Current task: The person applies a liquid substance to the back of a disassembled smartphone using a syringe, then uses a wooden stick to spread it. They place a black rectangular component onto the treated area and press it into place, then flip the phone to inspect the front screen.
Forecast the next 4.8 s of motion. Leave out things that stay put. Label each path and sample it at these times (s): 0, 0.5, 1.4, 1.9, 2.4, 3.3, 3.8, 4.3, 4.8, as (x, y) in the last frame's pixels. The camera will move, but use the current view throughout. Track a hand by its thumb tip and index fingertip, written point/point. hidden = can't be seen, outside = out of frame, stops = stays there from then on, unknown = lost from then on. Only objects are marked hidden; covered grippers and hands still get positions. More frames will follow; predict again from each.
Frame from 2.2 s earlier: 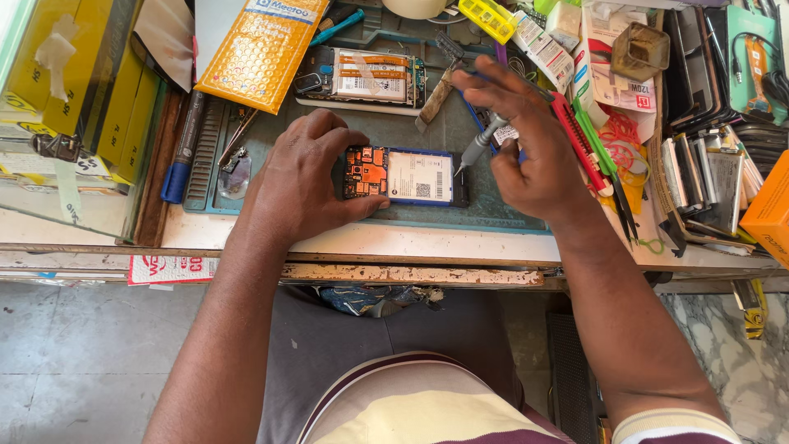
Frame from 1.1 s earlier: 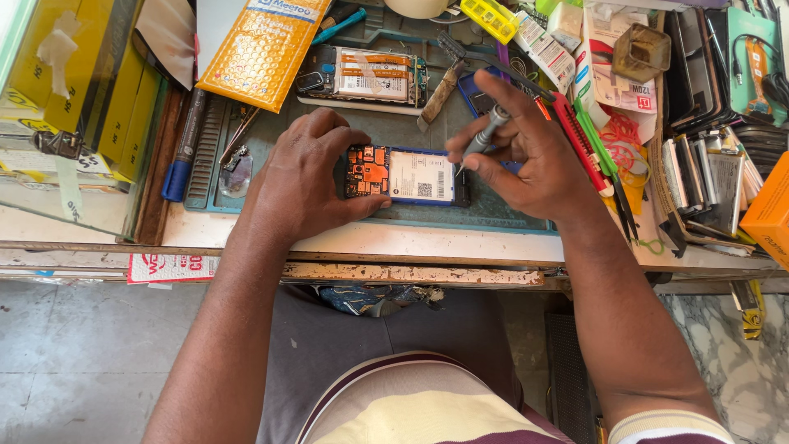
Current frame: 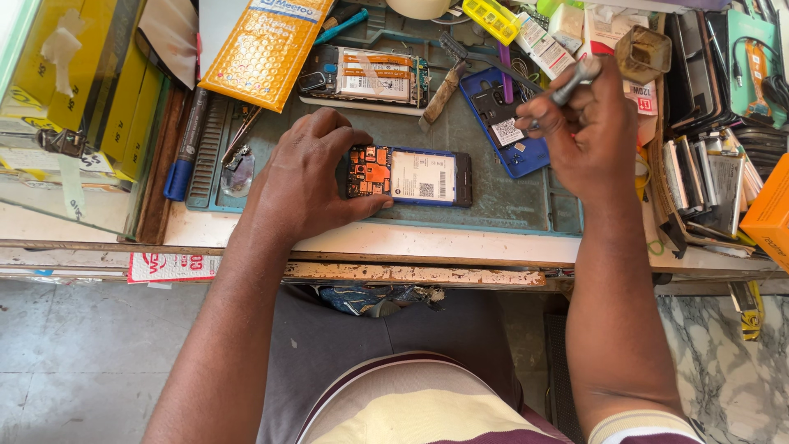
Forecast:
gray precision screwdriver: (563, 91) (493, 148) (482, 164) (483, 174) (483, 170) (480, 168) stops
right hand: (537, 94)/(563, 78) (474, 168)/(489, 111) (464, 187)/(477, 143) (461, 198)/(475, 159) (465, 185)/(462, 139) (466, 188)/(465, 138) (470, 179)/(465, 133) (470, 180)/(464, 129) (463, 190)/(460, 126)

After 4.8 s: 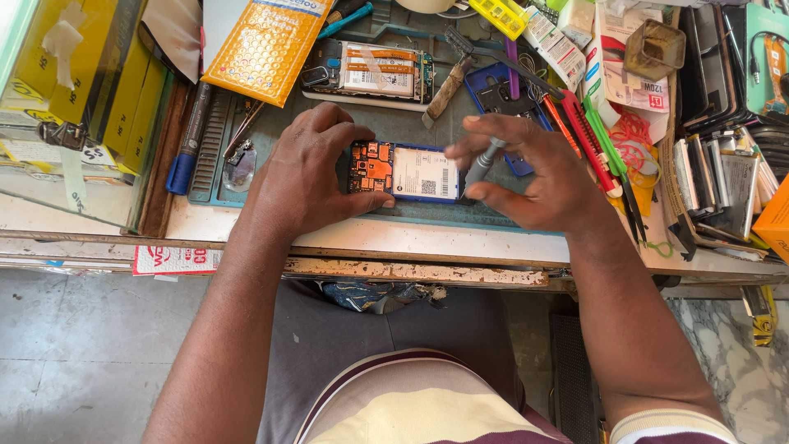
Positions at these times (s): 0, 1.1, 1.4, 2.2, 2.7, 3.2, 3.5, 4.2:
gray precision screwdriver: (482, 165) (564, 94) (562, 101) (498, 141) (508, 153) (499, 152) stops
right hand: (468, 188)/(465, 122) (544, 107)/(563, 83) (529, 116)/(550, 92) (479, 165)/(488, 99) (481, 172)/(502, 131) (480, 184)/(487, 125) (493, 158)/(488, 112) (498, 163)/(472, 116)

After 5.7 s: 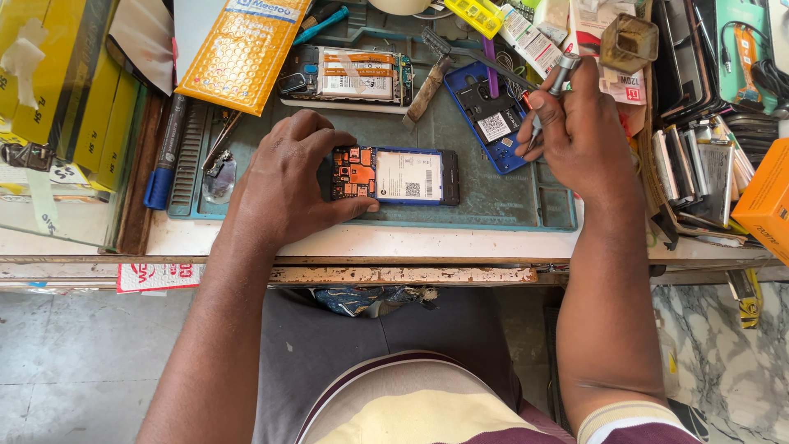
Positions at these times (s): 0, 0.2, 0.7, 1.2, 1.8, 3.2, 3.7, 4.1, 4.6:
gray precision screwdriver: (552, 92) (557, 87) (489, 158) (480, 162) (478, 175) (483, 167) (480, 169) (481, 165) (494, 156)
right hand: (532, 92)/(548, 83) (541, 92)/(558, 64) (475, 176)/(479, 129) (465, 182)/(467, 139) (464, 200)/(461, 164) (497, 167)/(461, 137) (495, 160)/(455, 137) (479, 181)/(465, 134) (493, 171)/(500, 103)

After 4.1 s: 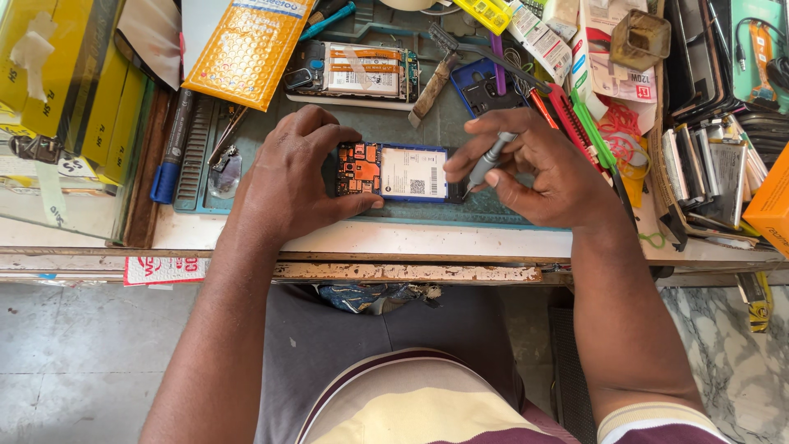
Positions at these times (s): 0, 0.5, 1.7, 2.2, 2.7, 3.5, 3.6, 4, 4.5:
opened blue smartphone with white battery: (396, 170) (396, 170) (397, 169) (397, 171) (398, 172) (391, 178) (389, 177) (379, 173) (417, 182)
gray precision screwdriver: (488, 162) (501, 153) (565, 138) (611, 101) (583, 137) hidden hidden hidden hidden
flat pry tool with brown handle: (430, 92) (430, 92) (430, 92) (430, 92) (430, 92) (430, 92) (431, 98) (497, 68) (549, 175)
left hand: (374, 205)/(354, 137) (375, 205)/(355, 136) (379, 210)/(352, 133) (380, 208)/(352, 140) (379, 208)/(352, 139) (377, 221)/(361, 144) (372, 214)/(362, 141) (370, 210)/(358, 134) (445, 222)/(448, 151)
right hand: (485, 179)/(472, 131) (500, 168)/(508, 99) (530, 146)/(530, 131) (611, 100)/(612, 75) (559, 117)/(564, 97) (448, 113)/(438, 88) (438, 111)/(427, 86) (462, 72)/(480, 48) (531, 178)/(538, 162)

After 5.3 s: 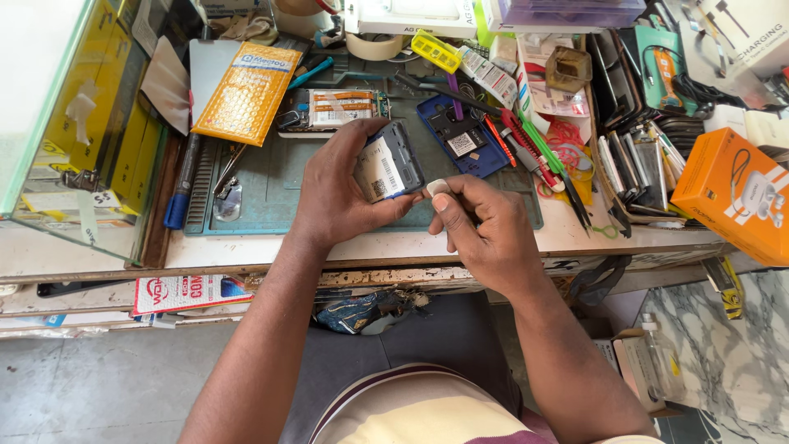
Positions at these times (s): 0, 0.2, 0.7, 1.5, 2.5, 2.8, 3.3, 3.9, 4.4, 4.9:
opened blue smartphone with white battery: (385, 165) (387, 166) (391, 169) (391, 171) (388, 170) (389, 169) (392, 168) (398, 171) stops
small black rectangular phone cover plate: (406, 154) (408, 156) (412, 161) (409, 165) (407, 162) (408, 161) (412, 156) (420, 159) stops
left hand: (415, 197)/(386, 122) (417, 197)/(388, 125) (422, 194)/(393, 127) (425, 217)/(401, 127) (412, 205)/(401, 134) (419, 211)/(400, 131) (426, 205)/(398, 122) (420, 201)/(398, 133) stops
right hand: (435, 199)/(428, 195) (436, 197)/(428, 192) (437, 198)/(436, 191) (437, 206)/(439, 198) (428, 207)/(414, 199) (430, 205)/(417, 202) (431, 197)/(421, 203) (433, 196)/(434, 188) (435, 200)/(442, 171) (426, 215)/(445, 193)

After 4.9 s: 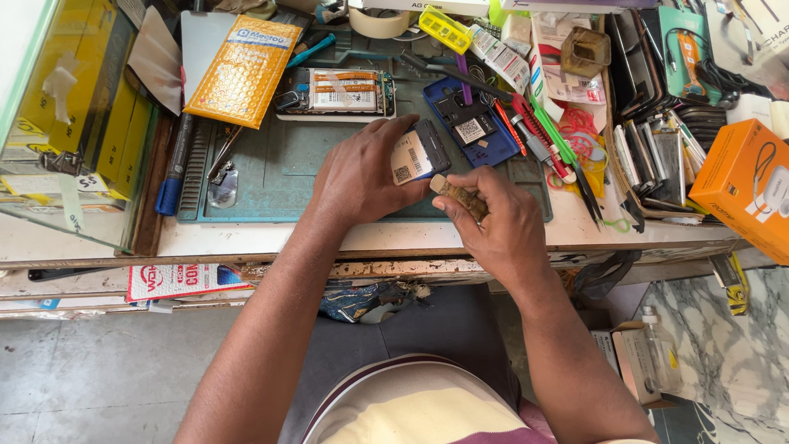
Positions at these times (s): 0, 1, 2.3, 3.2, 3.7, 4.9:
opened blue smartphone with white battery: (411, 155) (412, 157) (413, 169) (382, 172) stops
flat pry tool with brown handle: (460, 197) (463, 192) (536, 177) (467, 176) (435, 155) (439, 160)
small black rectangular phone cover plate: (434, 146) (436, 146) (497, 145) (437, 153) hidden hidden
left hand: (425, 188)/(408, 114) (432, 182)/(414, 111) (437, 203)/(420, 131) (411, 212)/(403, 135) stops
right hand: (436, 203)/(457, 181) (440, 195)/(455, 177) (492, 174)/(504, 147) (439, 182)/(447, 163) (419, 172)/(428, 153) (421, 175)/(424, 155)

